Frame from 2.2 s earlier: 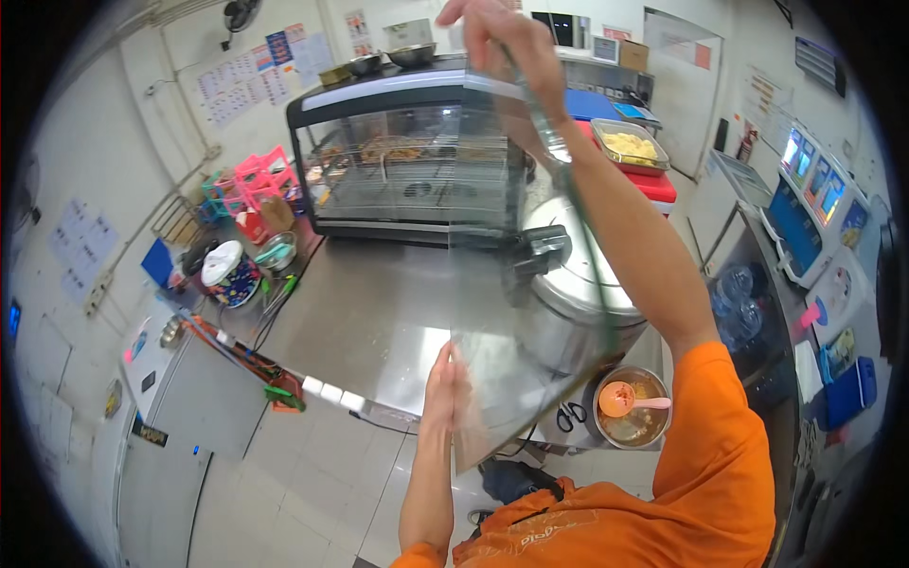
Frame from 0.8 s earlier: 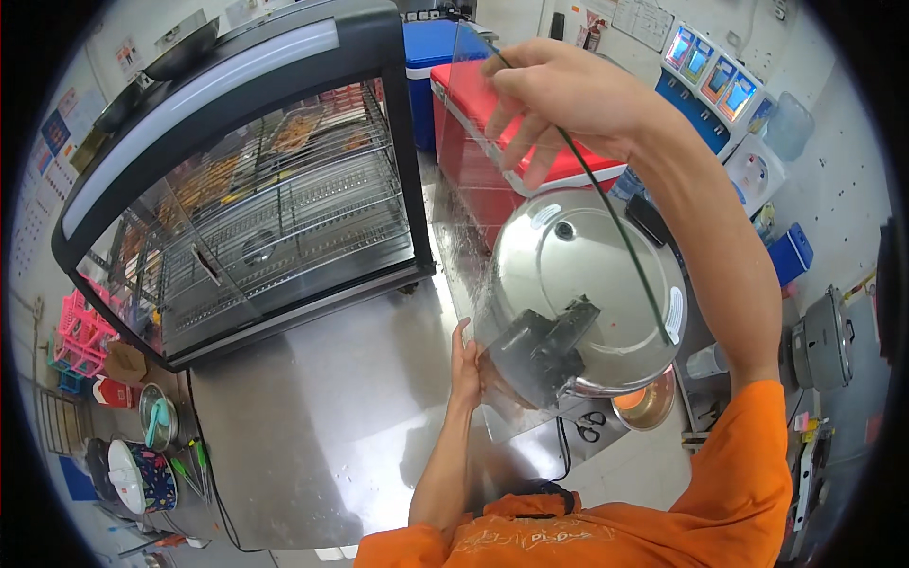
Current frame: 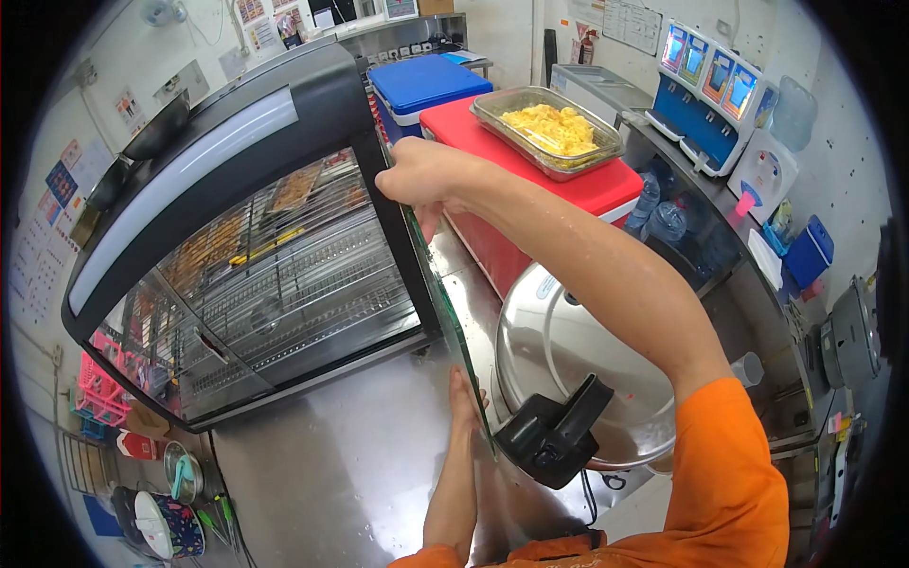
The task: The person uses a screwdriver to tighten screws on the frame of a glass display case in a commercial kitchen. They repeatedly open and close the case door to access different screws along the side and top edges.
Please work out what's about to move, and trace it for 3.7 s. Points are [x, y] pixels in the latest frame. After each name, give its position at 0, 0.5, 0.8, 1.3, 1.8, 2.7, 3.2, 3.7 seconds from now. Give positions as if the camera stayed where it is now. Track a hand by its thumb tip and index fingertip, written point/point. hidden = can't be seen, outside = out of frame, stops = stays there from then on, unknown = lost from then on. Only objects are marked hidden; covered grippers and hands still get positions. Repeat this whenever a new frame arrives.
clear glass panel: [443, 305] [442, 301] [430, 299] [423, 308] [390, 349] [434, 340] [437, 340] [429, 355]
left hand: [454, 378]/[463, 366] [458, 370]/[464, 357] [458, 377]/[458, 364] [458, 370]/[458, 356] [442, 381]/[454, 371] [458, 399]/[467, 390] [469, 402]/[472, 409] [470, 418]/[469, 414]
right hand: [386, 192]/[401, 205] [398, 189]/[413, 190] [386, 188]/[408, 197] [392, 195]/[398, 202] [367, 206]/[362, 205] [393, 207]/[407, 222] [386, 201]/[406, 220] [391, 209]/[417, 234]

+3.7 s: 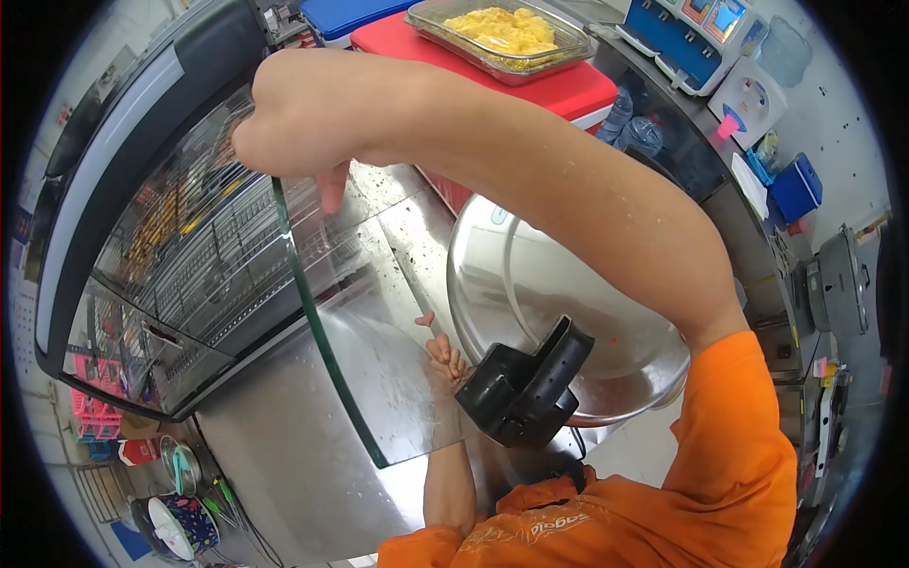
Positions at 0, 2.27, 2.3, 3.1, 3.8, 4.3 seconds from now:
clear glass panel: [369, 305] [377, 225] [376, 228] [306, 246] [309, 181] [308, 143]
left hand: [436, 361]/[435, 356] [410, 312]/[421, 291] [405, 311]/[418, 291] [382, 280]/[386, 269] [394, 315]/[403, 302] [392, 291]/[403, 280]
right hand: [265, 147]/[311, 169] [285, 102]/[297, 109] [280, 102]/[293, 110] [247, 207]/[291, 176] [321, 236]/[321, 148] [291, 192]/[299, 120]

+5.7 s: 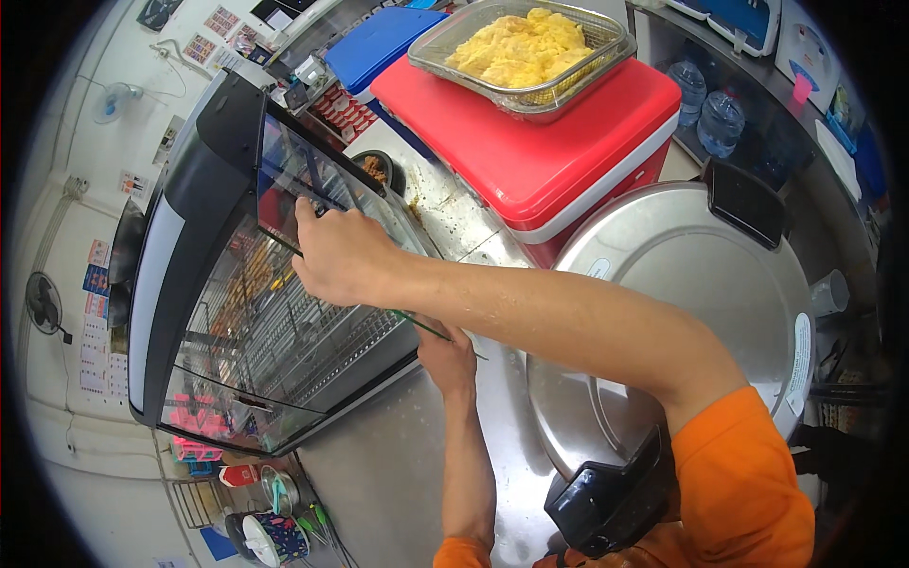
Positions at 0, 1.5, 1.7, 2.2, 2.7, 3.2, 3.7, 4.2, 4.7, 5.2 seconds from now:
clear glass panel: [348, 227] [357, 249] [355, 249] [357, 240] [361, 231] [367, 244] [366, 244] [364, 261] [386, 235] [386, 235]
left hand: [446, 316]/[427, 305] [439, 313]/[421, 301] [435, 316]/[417, 302] [440, 310]/[418, 299] [446, 307]/[426, 305] [444, 303]/[424, 301] [453, 304]/[422, 300] [454, 339]/[400, 333] [521, 563]/outside [736, 530]/[750, 533]
right hand: [303, 261]/[315, 200] [307, 284]/[332, 218] [330, 268]/[368, 214] [526, 288]/[532, 237] [457, 416]/[461, 370] [576, 413]/[578, 371] [480, 391]/[485, 353] [749, 389]/[758, 330] [678, 549]/[668, 554] [735, 522]/[718, 523]

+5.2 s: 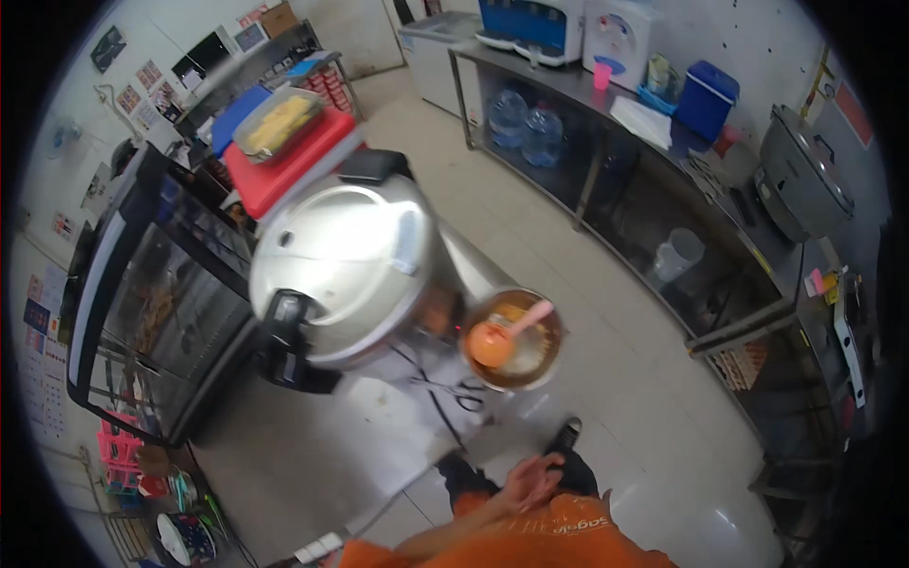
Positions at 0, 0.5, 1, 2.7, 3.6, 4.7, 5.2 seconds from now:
yellow and black screwdriver: hidden hidden hidden [202, 526] [208, 522] hidden [636, 184]
left hand: [536, 457]/[561, 460] [587, 374]/[585, 376] [557, 307]/[553, 310] outside outside [605, 417]/[605, 426] [509, 179]/[502, 175]
right hand: [610, 477]/[595, 484] [688, 400]/[664, 406] [640, 329]/[640, 343] [239, 512]/[242, 507] [225, 522]/[222, 514] [666, 387]/[667, 393] [624, 188]/[636, 196]

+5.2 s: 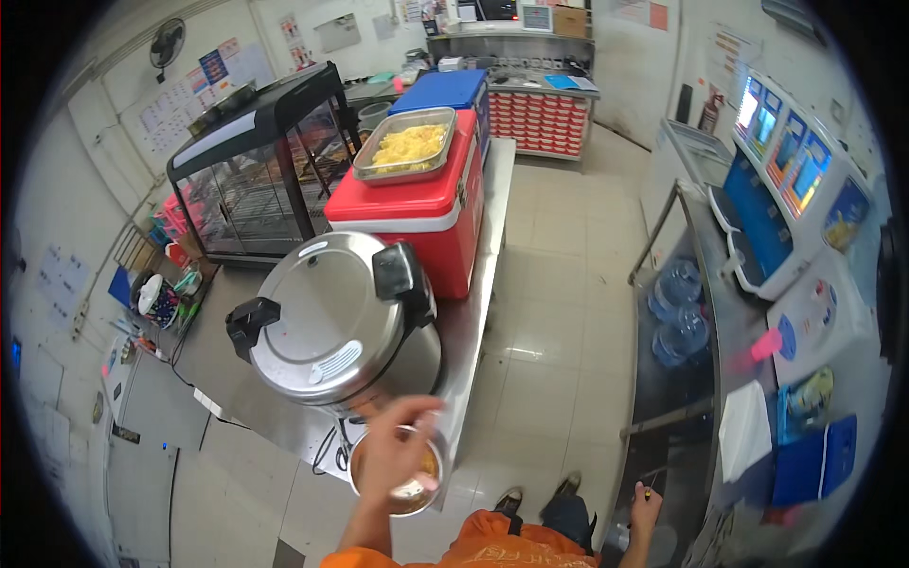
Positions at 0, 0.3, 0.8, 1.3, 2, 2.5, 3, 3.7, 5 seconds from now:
yellow and black screwdriver: [646, 491] [678, 307] [508, 65] [354, 108] [338, 118] [343, 116] [346, 113] stops
left hand: [433, 418]/[441, 407] [308, 287]/[307, 280] [297, 238]/[268, 243] [288, 245]/[268, 248] [288, 243]/[288, 247] [291, 237]/[289, 243] [295, 227]/[290, 234] stops
right hand: [642, 479]/[639, 496] [661, 308]/[665, 323] [493, 71]/[507, 89] [351, 127]/[342, 121] [335, 138]/[335, 139] [339, 134]/[339, 134] [341, 130]/[343, 131] stops

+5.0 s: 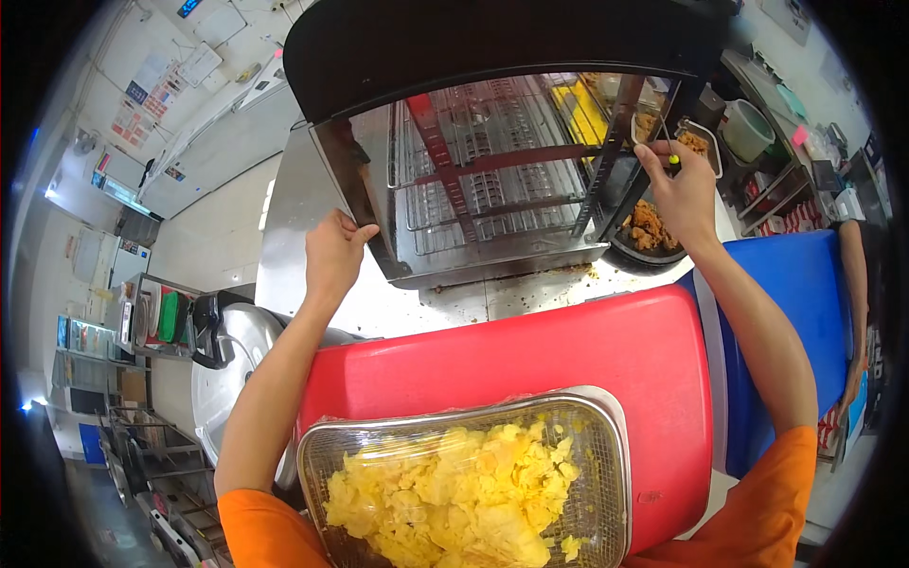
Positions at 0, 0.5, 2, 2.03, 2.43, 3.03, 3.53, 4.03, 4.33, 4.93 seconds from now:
clear glass panel: [486, 182] [501, 176] [502, 169] [502, 168] [505, 166] [509, 167] [508, 167] [513, 159] stops
yellow and black screwdriver: [672, 156] [680, 159] [670, 157] [670, 157] [674, 158] [678, 158] [669, 161] [668, 164] [688, 175] [688, 140]
left hand: [374, 228]/[353, 234] [395, 247]/[370, 249] [390, 243]/[376, 247] [391, 243]/[377, 247] [395, 243]/[378, 239] [398, 243]/[384, 254] [396, 243]/[381, 255] [394, 242]/[380, 250] stops
right hand: [642, 150]/[653, 153] [644, 152]/[655, 149] [623, 166]/[662, 150] [625, 167]/[663, 151] [633, 162]/[659, 136] [635, 164]/[659, 146] [633, 167]/[660, 148] [630, 173]/[646, 187] [658, 165]/[668, 180] [655, 134]/[674, 144]

